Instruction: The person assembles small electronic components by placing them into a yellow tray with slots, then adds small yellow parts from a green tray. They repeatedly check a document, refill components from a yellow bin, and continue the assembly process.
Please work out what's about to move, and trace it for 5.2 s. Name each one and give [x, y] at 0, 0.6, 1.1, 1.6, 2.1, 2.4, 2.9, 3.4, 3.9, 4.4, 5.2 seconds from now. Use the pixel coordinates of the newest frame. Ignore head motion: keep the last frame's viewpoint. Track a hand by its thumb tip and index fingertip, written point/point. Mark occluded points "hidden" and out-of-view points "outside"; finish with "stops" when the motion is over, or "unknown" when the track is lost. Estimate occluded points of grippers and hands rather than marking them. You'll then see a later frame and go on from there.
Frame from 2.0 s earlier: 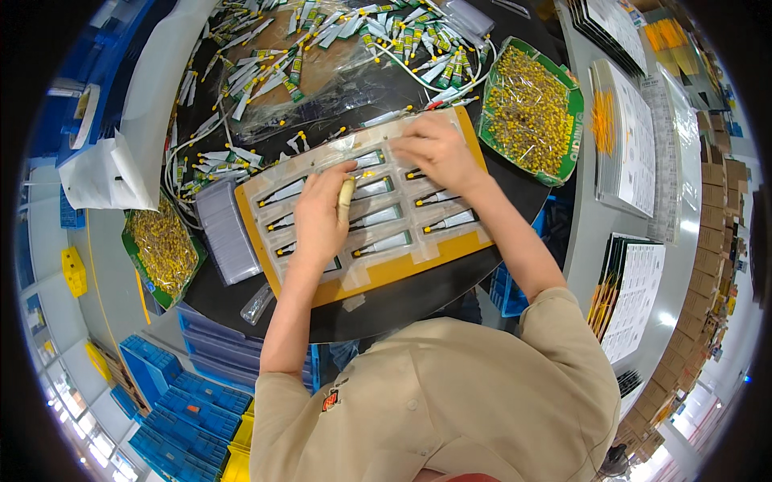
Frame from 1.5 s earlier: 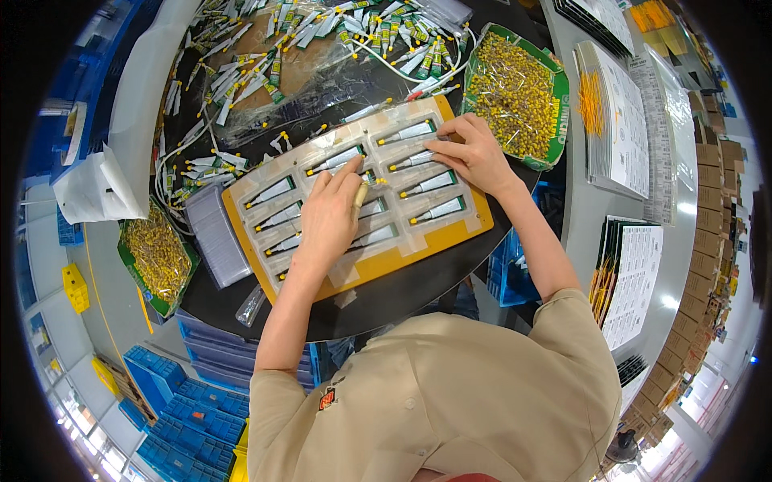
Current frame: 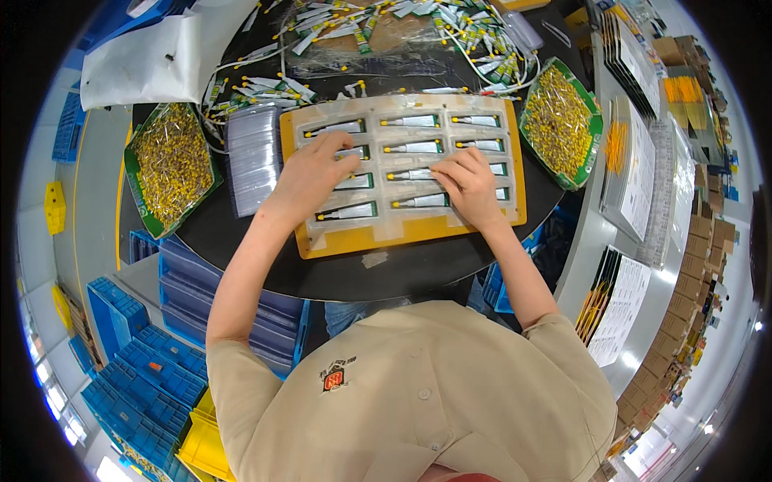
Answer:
round black turntable: [374, 102] [374, 102] [374, 102] [374, 102] [374, 102] [374, 102] [374, 102] [374, 102] [374, 102] [370, 94] [394, 93]
printed backing card: [631, 169] [631, 169] [631, 169] [631, 169] [631, 169] [630, 164] [634, 157] [438, 189] [412, 193] [403, 195] [192, 142]
printed card with packed glue tubes: hidden hidden hidden hidden hidden hidden hidden outside outside [535, 38] [541, 110]
left hand: [339, 171]/[347, 165] [351, 189]/[352, 174] [370, 229]/[375, 197] [421, 237]/[432, 200] [362, 256]/[357, 215] [372, 258]/[361, 221] [321, 239]/[305, 211] [303, 138]/[289, 102] [397, 182]/[394, 136] [388, 174]/[381, 127] [390, 336]/[389, 331]
right hand: [439, 174]/[440, 170] [446, 184]/[446, 179] [535, 150]/[537, 141] [572, 146]/[576, 141] [525, 188]/[526, 179] [617, 176]/[631, 179] [644, 182]/[644, 171] [491, 260]/[478, 255] [518, 240]/[517, 213] [557, 181]/[547, 172] [540, 171]/[538, 161]

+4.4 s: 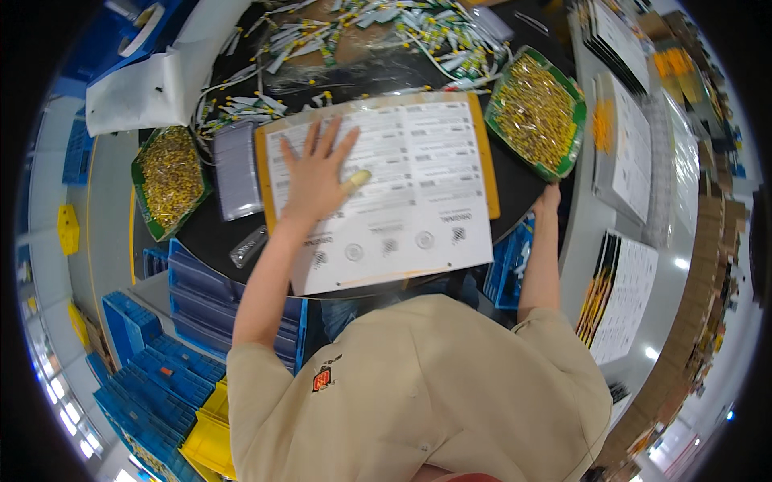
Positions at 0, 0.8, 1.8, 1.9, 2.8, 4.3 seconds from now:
round black turntable: [356, 102] [374, 102] [360, 105] stops
printed backing card: [380, 193] [183, 160] hidden hidden hidden hidden
printed card with packed glue tubes: [493, 23] [509, 92] [383, 190] [409, 189] [619, 304] [630, 276]
stack of clear plastic blisters: hidden [235, 157] [235, 157] [235, 157] [249, 175] [310, 251]
left hand: [365, 174]/[355, 132] [376, 332]/[377, 328] [348, 293]/[341, 272] [351, 295]/[357, 275] [228, 194]/[219, 183] [310, 232]/[311, 243]
right hand: [550, 169]/[540, 162] [518, 156]/[515, 146] [320, 218]/[345, 165] [334, 191]/[355, 169] [627, 350]/[627, 356] [327, 225]/[316, 210]

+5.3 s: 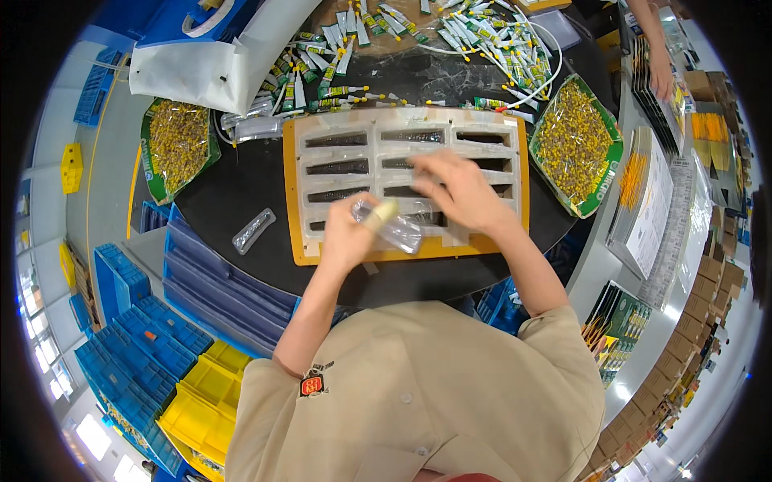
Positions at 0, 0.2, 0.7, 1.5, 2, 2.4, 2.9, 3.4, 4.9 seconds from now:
stack of clear plastic blisters: [388, 227] [393, 247] [421, 281] [454, 217] [459, 267] [241, 241] [195, 226] [199, 211] [199, 211]
glue tube with yellow cap: hidden hidden hidden hidden hidden hidden [407, 16] [414, 136] [414, 136]
glue tube with yellow cap: hidden hidden hidden hidden hidden hidden hidden [318, 64] [338, 139]
left hand: [396, 211]/[387, 219] [396, 219]/[386, 235] [429, 278]/[424, 275] [461, 204]/[452, 206] [469, 245]/[457, 252] [266, 232]/[269, 204] [207, 203]/[199, 179] [328, 68]/[315, 64] [290, 97]/[297, 94]
right hand: [416, 181]/[419, 171] [414, 226]/[413, 215] [425, 218]/[424, 205] [489, 175]/[491, 156] [482, 227]/[484, 218] [471, 169]/[470, 162] [409, 30]/[415, 23] [416, 105]/[408, 101] [372, 201]/[363, 191]

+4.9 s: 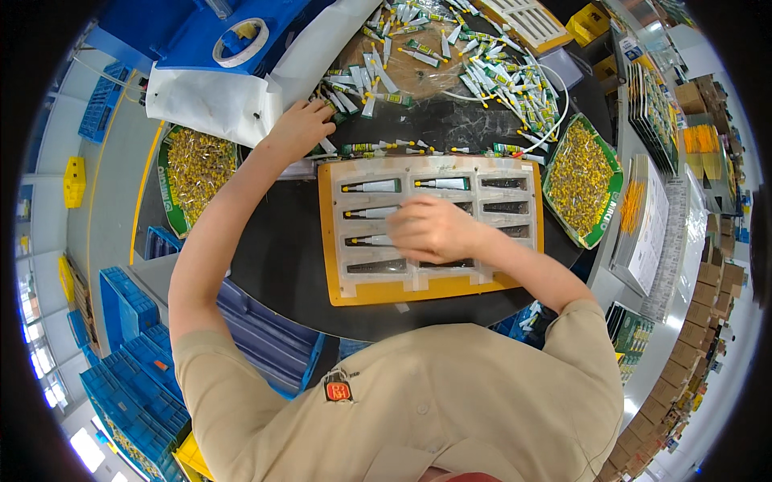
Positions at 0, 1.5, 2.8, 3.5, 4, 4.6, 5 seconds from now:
glue tube with yellow cap: hidden [506, 126] [503, 182] stops
glue tube with yellow cap: hidden hidden hidden hidden [378, 88] [491, 203] [503, 245]
left hand: [315, 137]/[322, 134] [398, 238]/[415, 199] [438, 263]/[452, 217] [455, 227]/[458, 214] [401, 117]/[397, 107] [502, 217]/[493, 197] [504, 250]/[505, 240]
right hand: [404, 244]/[396, 235] [520, 135]/[515, 124] [512, 202]/[501, 196] [521, 182]/[519, 170] [507, 228]/[510, 227] [555, 196]/[546, 166] [556, 182]/[554, 167]

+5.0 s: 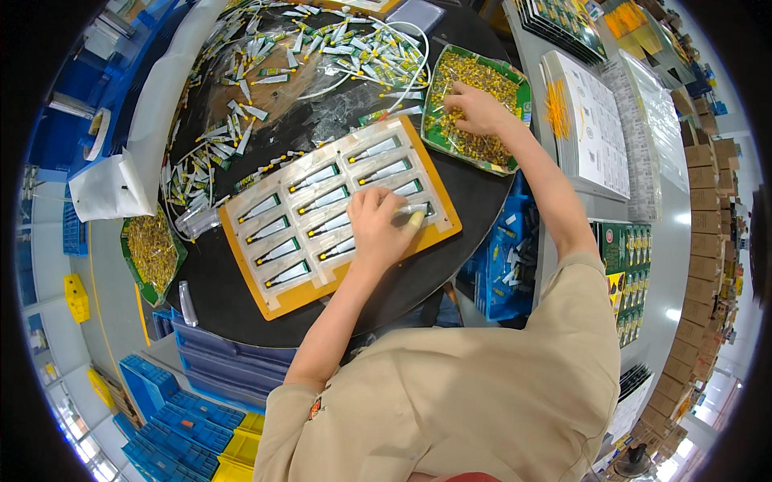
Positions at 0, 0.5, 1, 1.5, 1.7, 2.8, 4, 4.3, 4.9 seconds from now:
bunch of yellow-capped nozzles: hidden [490, 107] [491, 98] [481, 98] [379, 133] [298, 221] [347, 196] [344, 221] [312, 274]
left hand: [411, 214]/[402, 204] [427, 182]/[427, 168] [473, 118]/[476, 90] [474, 115]/[475, 117] [375, 150]/[380, 141] [288, 245]/[289, 231] [335, 207]/[337, 199] [330, 235]/[336, 221] [304, 288]/[307, 280]
right hand: [458, 123]/[448, 110] [487, 113]/[483, 101] [502, 98]/[499, 90] [488, 108]/[482, 94] [439, 132]/[432, 109] [327, 202]/[322, 197] [409, 167]/[405, 162] [423, 191]/[414, 180] [326, 261]/[322, 254]

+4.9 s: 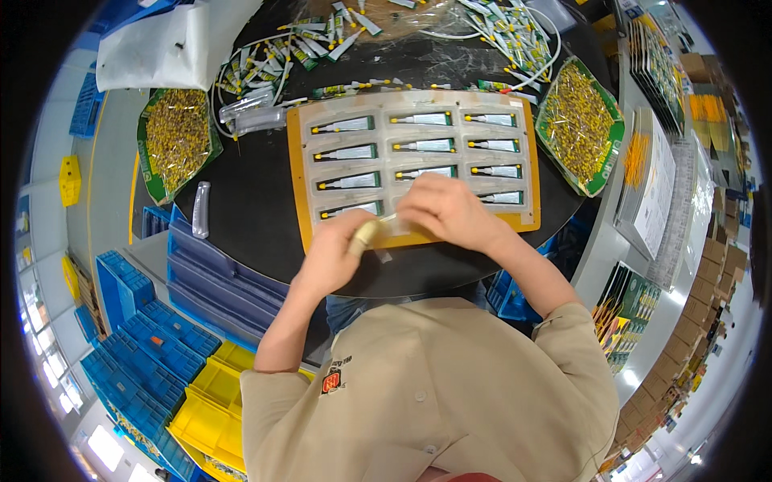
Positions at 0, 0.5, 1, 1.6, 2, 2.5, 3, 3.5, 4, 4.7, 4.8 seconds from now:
round black turntable: [396, 90] [396, 90] [396, 90] [396, 90] [396, 90] [396, 90] [396, 90] [387, 90] [395, 76] [386, 74] [381, 77]
printed backing card: [649, 183] [649, 183] [649, 183] [649, 183] [648, 166] [664, 179] [429, 204] [414, 191] [315, 190] [171, 100] hidden
bunch of yellow-capped nozzles: [384, 219] [358, 174] [359, 210] hidden hidden hidden hidden hidden hidden hidden hidden
left hand: [366, 232]/[373, 223] [360, 189]/[369, 171] [360, 229]/[373, 205] [346, 218]/[347, 185] [280, 202]/[273, 173] [271, 212]/[269, 180] [324, 135]/[317, 98] [387, 169]/[381, 128] [393, 156]/[396, 125] [386, 217]/[376, 209] [332, 212]/[320, 208]
right hand: [407, 211]/[406, 202] [373, 151]/[374, 145] [450, 204]/[451, 195] [515, 200]/[516, 186] [636, 169]/[655, 171] [672, 196]/[675, 181] [479, 269]/[457, 265] [598, 181]/[589, 170] [507, 244]/[493, 243] [574, 176]/[577, 180] [553, 205]/[547, 204]

